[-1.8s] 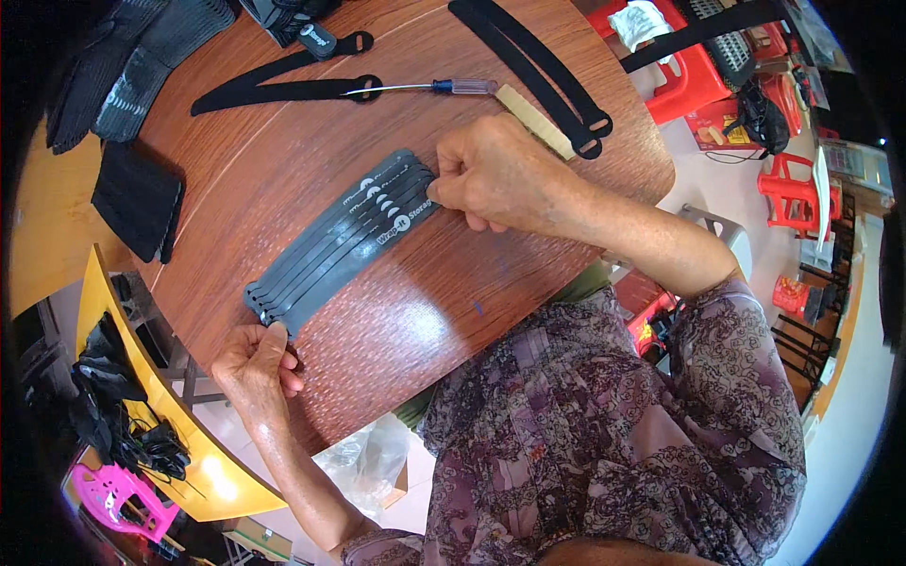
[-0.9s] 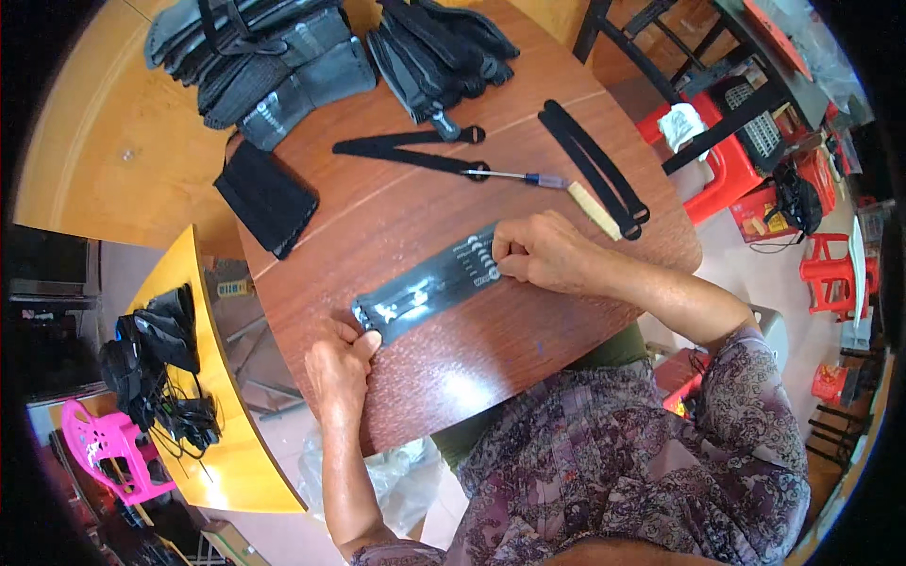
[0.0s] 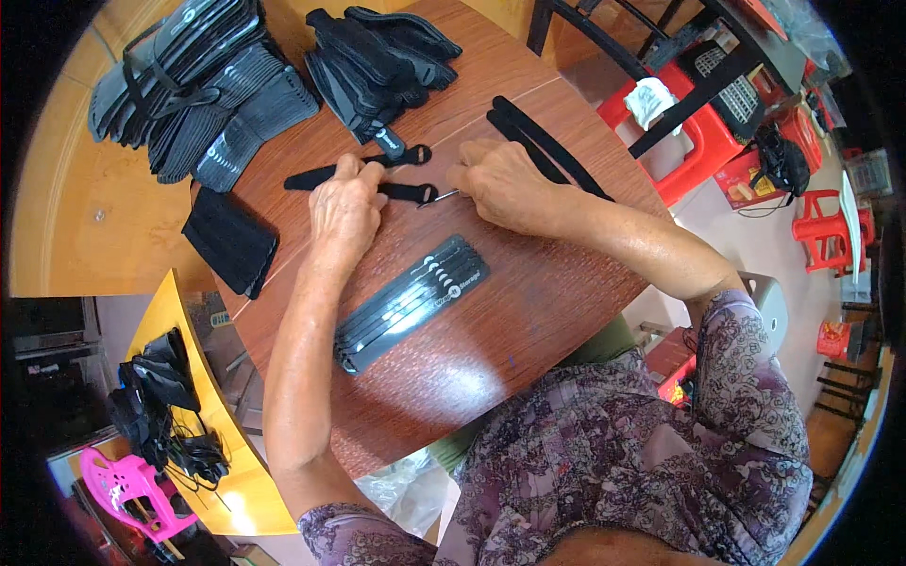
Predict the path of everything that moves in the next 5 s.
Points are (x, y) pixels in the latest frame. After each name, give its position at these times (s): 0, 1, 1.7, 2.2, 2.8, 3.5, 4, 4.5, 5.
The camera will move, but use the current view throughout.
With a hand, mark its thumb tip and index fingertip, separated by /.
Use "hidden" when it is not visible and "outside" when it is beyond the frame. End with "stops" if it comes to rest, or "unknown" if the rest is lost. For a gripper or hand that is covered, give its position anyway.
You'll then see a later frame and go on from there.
screwdriver with blue-purple handle: (453, 192) (486, 165) stops
grey and black hook-and-loop strap: (385, 188) (345, 210) (187, 198) (179, 263) (392, 335) (387, 376) (368, 369) stops
black hook-and-loop strap: (371, 161) (361, 184) (344, 182) (367, 180) (361, 191) stops
left hand: (376, 196)/(380, 170) (381, 254)/(380, 228) (133, 191)/(139, 195) (125, 291)/(130, 284) (326, 367)/(314, 355) (375, 385)/(362, 372) (359, 379)/(355, 371) (355, 375)/(361, 378) (353, 376)/(360, 379)
right hand: (473, 184)/(470, 182) (402, 180)/(399, 167) (404, 180)/(396, 172) (408, 178)/(411, 171) (431, 344)/(430, 322) (397, 378)/(417, 380) (378, 358)/(392, 358) (370, 358)/(382, 349) (367, 352)/(380, 344)

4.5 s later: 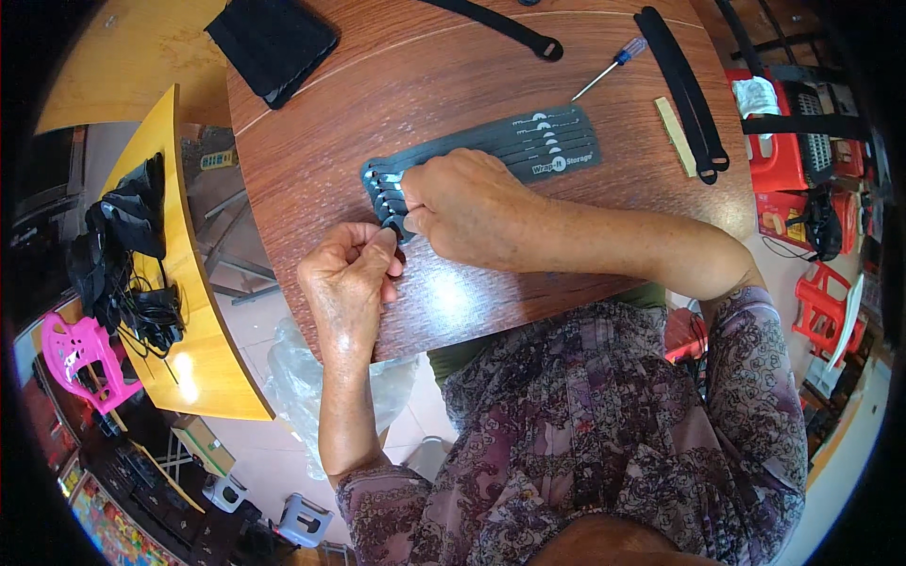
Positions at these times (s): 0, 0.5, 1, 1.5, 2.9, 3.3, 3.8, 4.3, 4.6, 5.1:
grey and black hook-and-loop strap: (403, 229) (400, 228) (401, 227) (401, 227) (407, 229) (405, 229) (405, 222) (481, 191) (488, 192) (494, 190)
left hand: (386, 233)/(391, 239) (381, 234)/(388, 240) (376, 230)/(386, 238) (374, 229)/(384, 234) (384, 228)/(383, 241) (382, 226)/(379, 240) (378, 223)/(376, 236) stops
right hand: (415, 215)/(432, 208) (413, 207)/(432, 202) (416, 203)/(437, 203) (413, 206)/(433, 205) (414, 204)/(430, 207) (413, 206)/(428, 204) (453, 213)/(456, 204) (581, 168)/(585, 178) (592, 166)/(596, 178) (603, 175)/(606, 182)

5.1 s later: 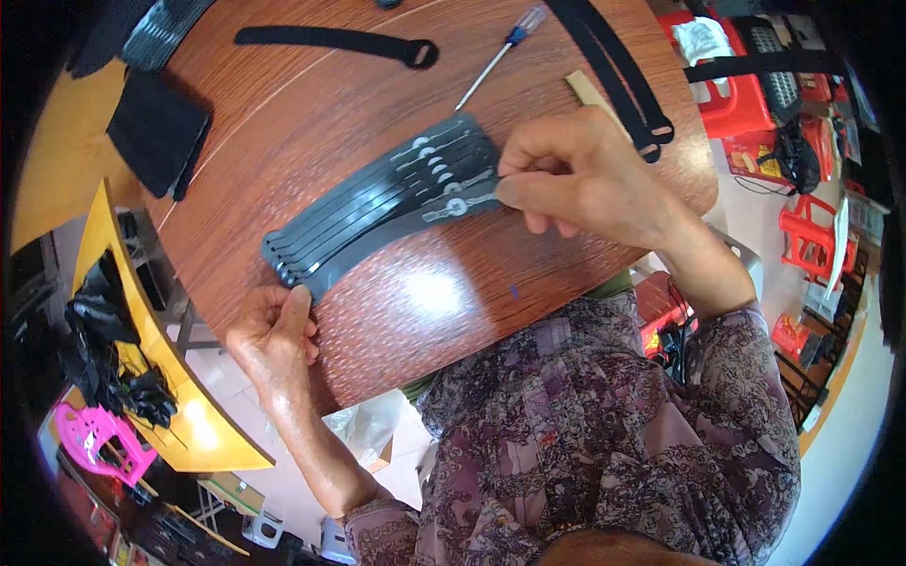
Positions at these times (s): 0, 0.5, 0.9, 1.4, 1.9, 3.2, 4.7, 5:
grey and black hook-and-loop strap: (392, 231) (380, 233) (371, 242) (377, 239) (370, 238) (213, 342) (446, 334) (405, 323)
left hand: (298, 288)/(299, 301) (301, 285)/(305, 295) (304, 283)/(307, 297) (304, 281)/(307, 295) (301, 287)/(296, 293) (163, 369)/(173, 376) (371, 368)/(337, 354) (359, 336)/(351, 335)
right hand: (504, 190)/(513, 194) (426, 248)/(432, 206) (396, 257)/(429, 259) (419, 251)/(437, 247) (388, 264)/(421, 235) (329, 209)/(393, 239) (437, 343)/(467, 349) (422, 327)/(445, 323)

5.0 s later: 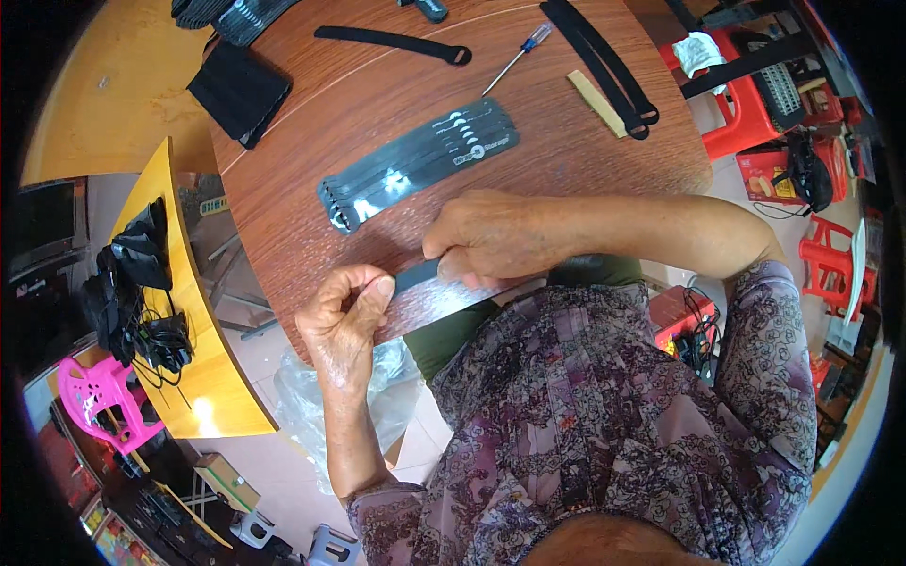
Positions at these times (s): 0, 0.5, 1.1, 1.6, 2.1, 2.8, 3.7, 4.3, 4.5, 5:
grey and black hook-and-loop strap: (432, 269) (369, 242) (359, 234) (358, 231) (359, 230) (360, 232) (361, 232) (379, 212) (422, 191) (429, 188)
left hand: (389, 277)/(381, 278) (355, 247)/(358, 250) (345, 241)/(347, 244) (344, 238)/(347, 244) (345, 238)/(347, 243) (347, 240)/(349, 246) (347, 236)/(347, 248) (341, 237)/(342, 253) (341, 238)/(341, 252) (336, 243)/(334, 259)
right hand: (447, 271)/(468, 274) (393, 233)/(411, 237) (371, 220)/(388, 220) (373, 221)/(390, 221) (372, 220)/(389, 220) (372, 217)/(391, 218) (372, 214)/(392, 223) (411, 194)/(428, 194) (484, 165)/(496, 170) (504, 160)/(517, 172)

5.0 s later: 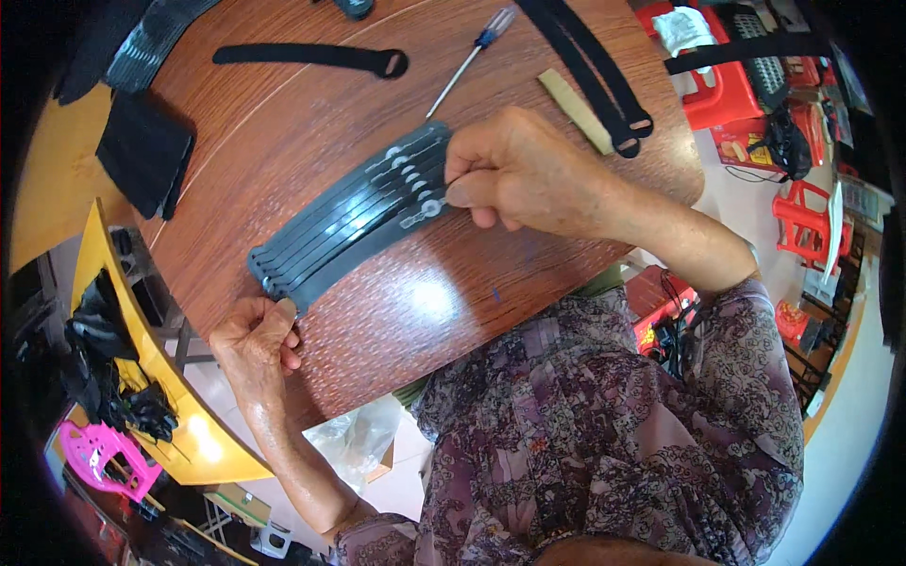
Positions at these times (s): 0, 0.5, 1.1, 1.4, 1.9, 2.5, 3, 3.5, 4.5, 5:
grey and black hook-and-loop strap: (369, 246) (370, 249) (381, 239) (383, 236) (386, 233) (382, 239) (370, 253) (379, 245) stops
left hand: (284, 301)/(285, 318) (285, 303)/(286, 318) (287, 302)/(286, 319) (285, 304)/(284, 321) (286, 304)/(285, 321) (291, 302)/(287, 318) (292, 298)/(293, 313) (292, 294)/(292, 314) (551, 169)/(544, 153) (582, 147)/(580, 141)
right hand: (456, 194)/(473, 204) (466, 200)/(475, 205) (477, 192)/(487, 189) (482, 193)/(495, 192) (478, 186)/(497, 186) (480, 181)/(506, 180) (470, 212)/(469, 171) (482, 281)/(458, 181) (663, 121)/(657, 100) (608, 129)/(589, 106)

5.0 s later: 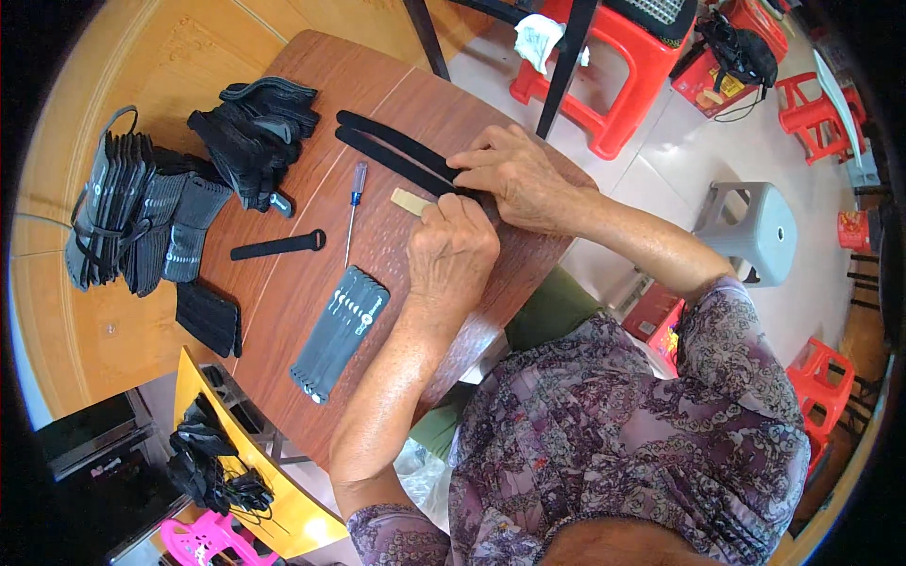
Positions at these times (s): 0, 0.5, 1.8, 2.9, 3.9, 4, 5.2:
grey and black hook-and-loop strap: (401, 164) (395, 163) (488, 163) (497, 403) (366, 430) (368, 429) (359, 380)
grey and black hook-and-loop strap: (402, 141) (402, 148) (504, 149) (512, 284) (416, 185) (416, 185) (388, 237)
left hand: (466, 222)/(461, 220) (439, 186)/(433, 188) (542, 260)/(536, 240) (503, 431)/(500, 421) (280, 455)/(292, 450) (279, 453)/(292, 447) (329, 409)/(326, 402)
right hand: (490, 191)/(462, 185) (477, 186)/(466, 174) (542, 189)/(523, 173) (488, 222)/(492, 220) (350, 116)/(354, 119) (353, 114)/(356, 118) (377, 379)/(381, 381)

